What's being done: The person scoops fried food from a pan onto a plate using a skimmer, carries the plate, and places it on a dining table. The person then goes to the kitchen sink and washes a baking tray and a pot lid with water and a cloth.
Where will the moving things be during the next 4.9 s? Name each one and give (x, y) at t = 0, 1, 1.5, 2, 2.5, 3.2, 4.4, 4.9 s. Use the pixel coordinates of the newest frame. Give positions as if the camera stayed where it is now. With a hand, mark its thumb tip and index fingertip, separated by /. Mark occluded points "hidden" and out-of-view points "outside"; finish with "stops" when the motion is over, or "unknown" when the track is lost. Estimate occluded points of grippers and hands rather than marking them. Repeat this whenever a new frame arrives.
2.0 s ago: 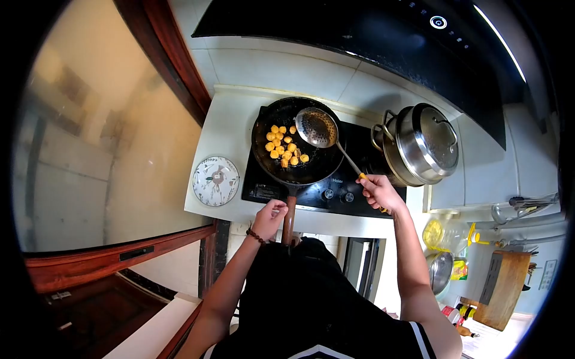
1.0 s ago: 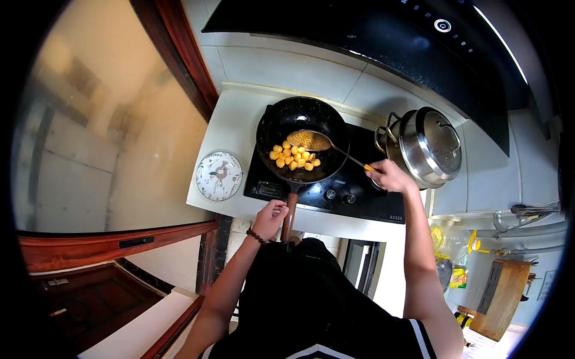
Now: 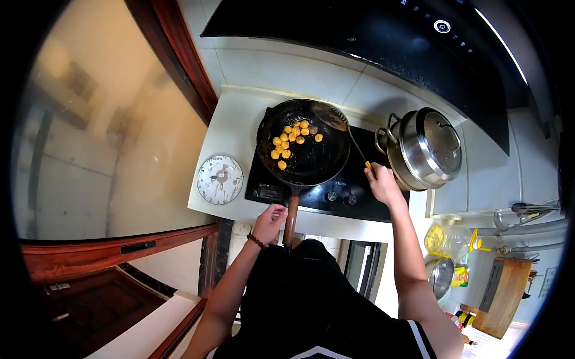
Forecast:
metal skimmer with yellow handle: (341, 124) (309, 149) (313, 150) (298, 161) (288, 169) (219, 184) (319, 133) (308, 159)
golden fried food balls: (293, 138) (298, 142) (298, 146) (286, 149) (285, 154) (223, 167) (211, 187) (211, 187)
left hand: (286, 212)/(285, 209) (279, 212)/(279, 209) (276, 216)/(275, 214) (252, 214)/(253, 210) (235, 223)/(237, 221) (220, 229)/(222, 225) (267, 229)/(267, 223) (285, 231)/(285, 224)
right hand: (367, 169)/(370, 170) (340, 191)/(327, 195) (337, 189)/(326, 193) (314, 200)/(301, 201) (296, 211)/(284, 211) (237, 227)/(229, 229) (341, 175)/(337, 180) (352, 182)/(349, 188)

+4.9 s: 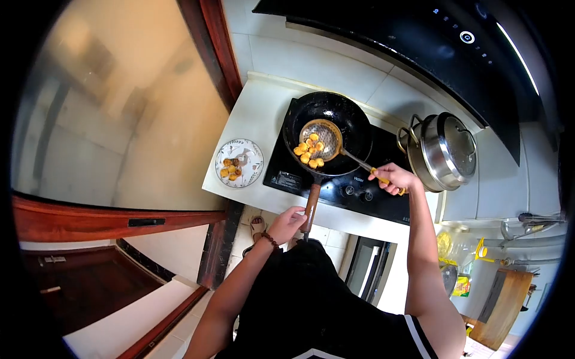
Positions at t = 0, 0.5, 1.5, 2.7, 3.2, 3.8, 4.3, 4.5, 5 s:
metal skimmer with yellow handle: (335, 147) (333, 156) (339, 144) (246, 165) (247, 159) (344, 139) (312, 144) (329, 134) (343, 138)
left hand: (305, 218)/(305, 211) (305, 214)/(304, 210) (276, 206)/(279, 202) (237, 212)/(240, 211) (235, 213)/(238, 213) (275, 214)/(278, 211) (285, 212)/(285, 209) (287, 208)/(288, 205) (288, 203)/(289, 201)
right hand: (376, 174)/(372, 180) (368, 180)/(360, 188) (349, 189)/(338, 190) (259, 205)/(251, 210) (260, 206)/(268, 206) (352, 180)/(347, 187) (338, 178)/(327, 183) (351, 179)/(338, 182) (355, 184)/(342, 185)

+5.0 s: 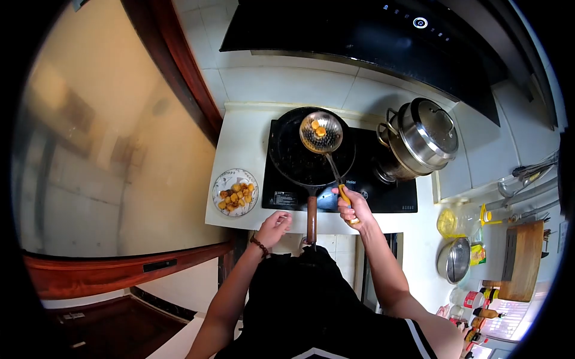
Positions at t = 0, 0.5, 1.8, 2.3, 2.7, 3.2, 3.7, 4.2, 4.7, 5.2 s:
metal skimmer with yellow handle: (326, 148) (327, 144) (325, 142) (321, 145) (324, 141) (318, 147) (315, 150) (322, 142) (321, 143) (241, 179)
left hand: (289, 219)/(290, 217) (286, 219)/(287, 218) (284, 219)/(284, 218) (283, 218)/(283, 216) (282, 220)/(283, 219) (281, 218)/(282, 217) (283, 218)/(284, 217) (283, 220)/(283, 219) (279, 218)/(280, 217) (254, 228)/(257, 227)
right hand: (346, 188)/(335, 191) (345, 182)/(335, 186) (342, 179)/(331, 182) (336, 181)/(326, 184) (341, 179)/(329, 181) (335, 184)/(324, 187) (334, 188)/(322, 191) (339, 182)/(327, 186) (340, 186)/(327, 190) (264, 212)/(257, 220)

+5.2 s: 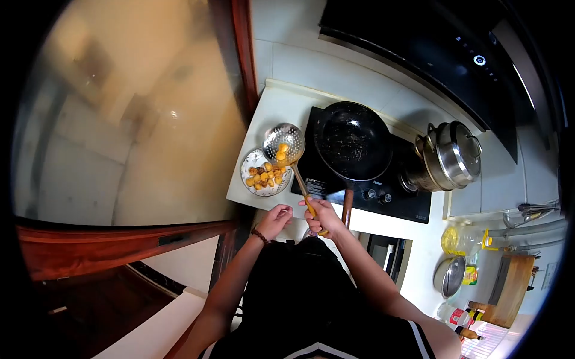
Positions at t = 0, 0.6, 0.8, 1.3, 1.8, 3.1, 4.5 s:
metal skimmer with yellow handle: (292, 159) (294, 162) (296, 167) (372, 183) (434, 247) (443, 236) (516, 233)
left hand: (291, 211)/(292, 211) (274, 218)/(276, 218) (281, 221)/(283, 220) (335, 243)/(340, 239) (374, 215)/(368, 210) (379, 197)/(375, 189) (541, 230)/(542, 223)
right hand: (311, 197)/(301, 205) (301, 207)/(302, 213) (304, 212)/(299, 217) (387, 259)/(377, 254) (430, 295)/(428, 292) (446, 274)/(444, 273) (552, 224)/(552, 221)

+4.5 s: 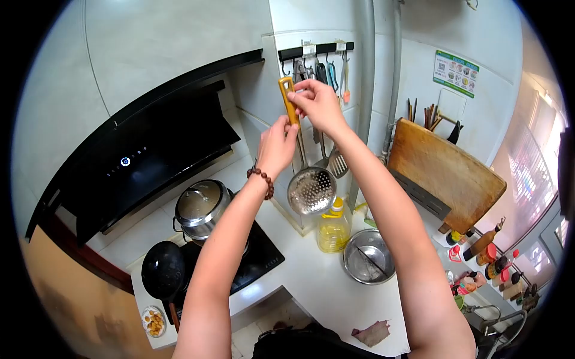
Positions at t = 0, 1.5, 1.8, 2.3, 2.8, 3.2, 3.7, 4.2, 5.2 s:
metal skimmer with yellow handle: (307, 173) (290, 163) stops
white plate with leaf pattern: (154, 321) (154, 321) (154, 321) (154, 321) (154, 321) (154, 321) (154, 321) (154, 321) (156, 352)
golden fried food balls: (155, 322) (155, 322) (155, 322) (155, 322) (155, 322) (155, 322) (155, 322) (156, 322) (158, 355)
left hand: (295, 126)/(291, 121) (375, 181)/(377, 166) (333, 229)/(333, 221) (189, 331)/(204, 319) (145, 350)/(151, 348) (143, 351)/(147, 350) (148, 344)/(152, 345) (151, 335)/(154, 335) outside
right hand: (290, 95)/(293, 92) (378, 172)/(379, 165) (339, 232)/(339, 222) (193, 337)/(180, 322) (162, 350)/(161, 343) (148, 343)/(149, 338) (155, 335)/(158, 332) (155, 314)/(156, 311) (156, 344)/(156, 343)

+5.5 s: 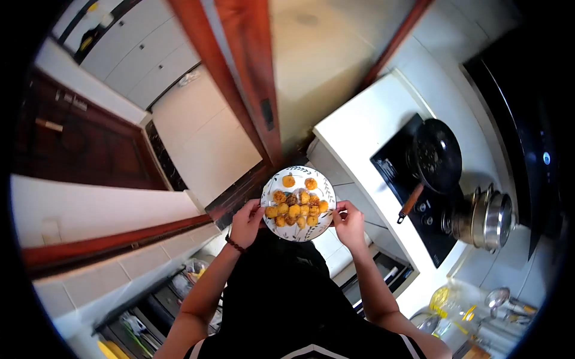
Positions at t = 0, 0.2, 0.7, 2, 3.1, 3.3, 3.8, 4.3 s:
white plate with leaf pattern: (298, 203) (256, 201) (188, 130) outside (406, 16) (419, 25) (445, 39) (460, 60)
golden fried food balls: (296, 207) (255, 205) (188, 134) outside (405, 16) (417, 24) (444, 38) (459, 59)
left hand: (263, 209)/(264, 203) (220, 213)/(222, 207) (153, 138)/(155, 137) outside (401, 4)/(401, 7) (416, 13)/(417, 16) (443, 29)/(443, 31) (459, 53)/(459, 54)
right hand: (335, 212)/(335, 210) (288, 205)/(288, 203) (207, 118)/(209, 116) outside (412, 15)/(413, 17) (424, 24)/(424, 25) (452, 40)/(452, 41) (464, 58)/(463, 59)

